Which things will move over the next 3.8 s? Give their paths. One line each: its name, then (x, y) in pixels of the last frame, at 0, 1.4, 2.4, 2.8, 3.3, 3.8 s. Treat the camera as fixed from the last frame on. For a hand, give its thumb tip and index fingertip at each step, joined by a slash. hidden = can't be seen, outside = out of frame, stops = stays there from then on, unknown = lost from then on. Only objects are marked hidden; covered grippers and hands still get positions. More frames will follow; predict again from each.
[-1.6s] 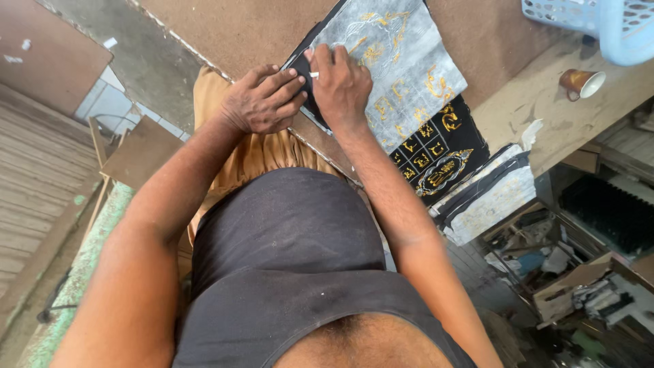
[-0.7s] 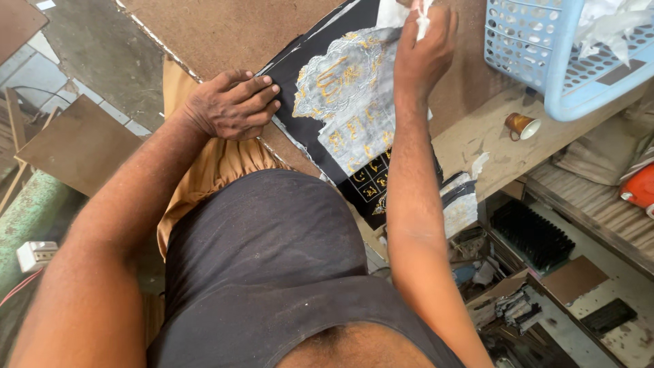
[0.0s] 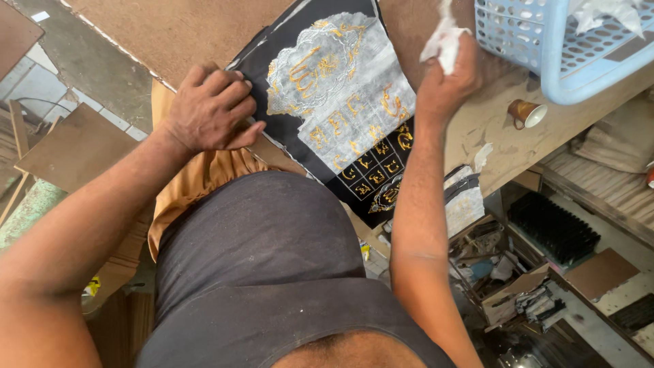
wad of torn white backing paper: (443, 41) (336, 50) (336, 73) (451, 84) (344, 92) (451, 134)
left hand: (256, 120)/(242, 99) (344, 86)/(333, 15) (334, 108)/(319, 25) (336, 105)/(336, 22) (327, 110)/(338, 32) (349, 105)/(343, 30)
right hand: (440, 53)/(450, 37) (352, 45)/(361, 42) (341, 87)/(351, 71) (434, 100)/(444, 100) (362, 104)/(368, 100) (428, 138)/(450, 146)

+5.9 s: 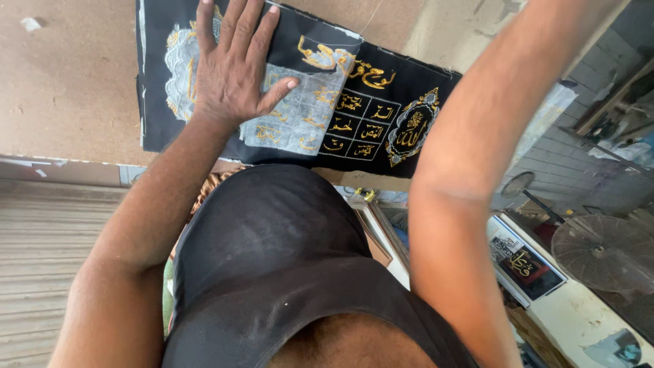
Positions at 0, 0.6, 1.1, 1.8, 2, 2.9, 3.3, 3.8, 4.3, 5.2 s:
black cloth panel with gold embroidery: (261, 87) (261, 87) (261, 87) (261, 87) (261, 87) (261, 87) (261, 87) (210, 117) (218, 110) (235, 87)
left hand: (298, 77)/(269, 6) (191, 114)/(141, 63) (197, 118)/(149, 69) (195, 122)/(138, 72) (187, 122)/(134, 72) (170, 132)/(130, 85) outside (86, 159)/(75, 144) (89, 156)/(94, 153) (168, 133)/(156, 144)

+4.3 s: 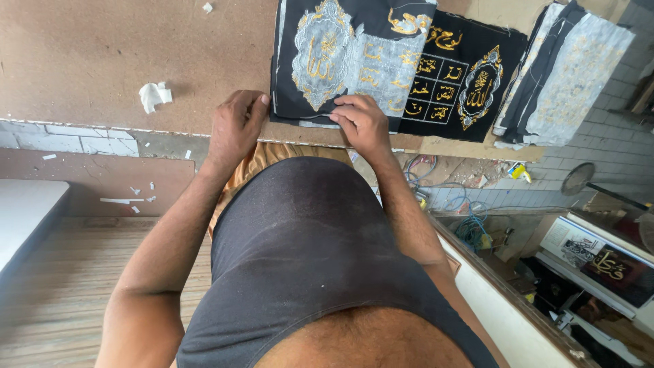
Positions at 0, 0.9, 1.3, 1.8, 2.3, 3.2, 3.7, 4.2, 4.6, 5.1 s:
black cloth panel with gold embroidery: (349, 59) (345, 50) (437, 51) (442, 82) (450, 83) stops
black cloth panel with gold embroidery: hidden (399, 55) (399, 55) (399, 55) (399, 55) (314, 56) (320, 58) (329, 63) (328, 68) (328, 68)
torn sheet of white backing paper: hidden hidden hidden hidden hidden hidden (262, 70) (263, 75) (316, 54) (292, 68)
left hand: (265, 99)/(263, 103) (319, 77)/(303, 95) (482, 130)/(481, 114) (450, 116)/(460, 81) (435, 124)/(453, 87) (164, 89)/(162, 79) (259, 101)/(250, 85) (265, 104)/(259, 90) (265, 100)/(258, 92) (304, 73)/(301, 35)
right hand: (333, 117)/(335, 113) (359, 123)/(360, 122) (493, 102)/(481, 68) (522, 98)/(538, 87) (470, 121)/(507, 100) (264, 98)/(268, 91) (270, 83)/(281, 81) (271, 70)/(278, 72) (338, 27)/(342, 30) (301, 102)/(322, 84)

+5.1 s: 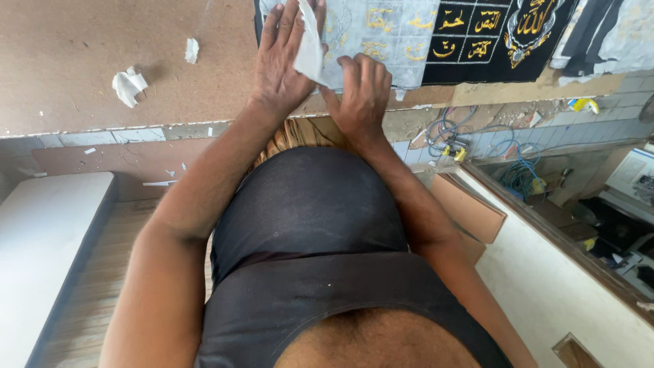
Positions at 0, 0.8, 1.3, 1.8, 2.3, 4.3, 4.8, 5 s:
torn sheet of white backing paper: (310, 46) (355, 64) hidden hidden hidden hidden hidden hidden
strip of white backing paper: hidden hidden (421, 60) (472, 61) (397, 130) hidden hidden hidden
left hand: (323, 48)/(315, 4) (346, 40)/outside (357, 45)/outside (376, 46)/outside (334, 22)/(332, 12) (289, 44)/(283, 53) outside outside
right hand: (324, 82)/(345, 58) (399, 70)/(400, 47) (418, 74)/(455, 53) (494, 73)/(497, 71) (393, 107)/(411, 107) unknown

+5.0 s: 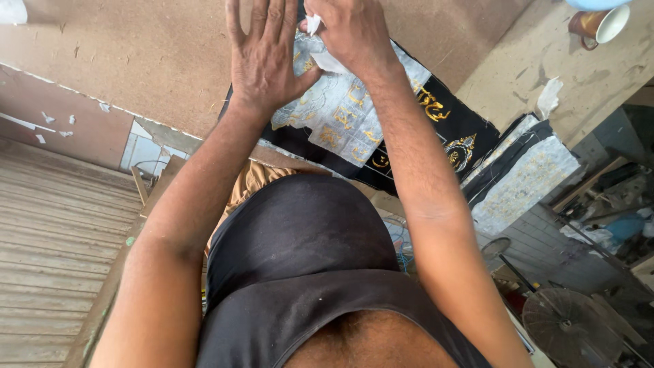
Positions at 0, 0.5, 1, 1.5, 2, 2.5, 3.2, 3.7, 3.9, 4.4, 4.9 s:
wad of torn white backing paper: (319, 39) (393, 40) (344, 61) (434, 113) (349, 81) (477, 128) (389, 77) (473, 144) (428, 121) (349, 72) (421, 121)
left hand: (327, 66)/outside (323, 75)/(298, 4) (349, 95)/(319, 5) (359, 100)/(329, 13) (353, 110)/(331, 15) (352, 110)/(335, 14) (359, 105)/(336, 16) (360, 107)/(339, 16) (362, 106)/(338, 14) stops
right hand: (311, 18)/(319, 9) (393, 28)/(398, 9) (346, 52)/(364, 50) (438, 96)/(451, 100) (338, 79)/(354, 81) (488, 115)/(494, 112) (377, 77)/(393, 70) (479, 124)/(490, 125) (435, 107)/(444, 96) (346, 76)/(356, 74) (418, 100)/(430, 108)

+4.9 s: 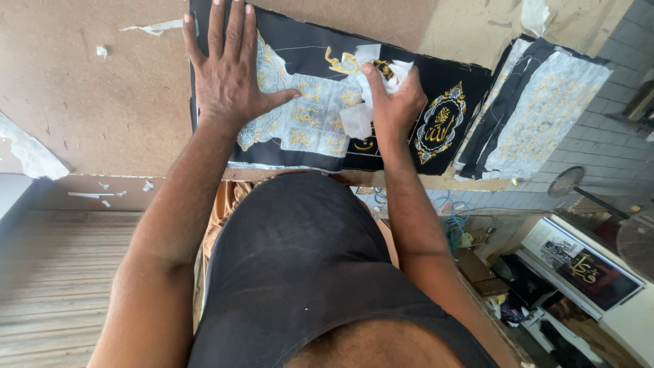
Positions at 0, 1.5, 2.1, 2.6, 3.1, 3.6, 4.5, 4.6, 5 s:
black cloth panel with gold embroidery: (281, 88) (281, 88) (281, 88) (272, 96) (266, 94) (248, 110) (274, 100) stops
left hand: (302, 95)/(246, 5) (291, 103)/(244, 25) (154, 114)/(150, 94) (155, 156)/(167, 146) (200, 146)/(199, 142) (204, 139)/(193, 137) (246, 147)/(236, 139) stops

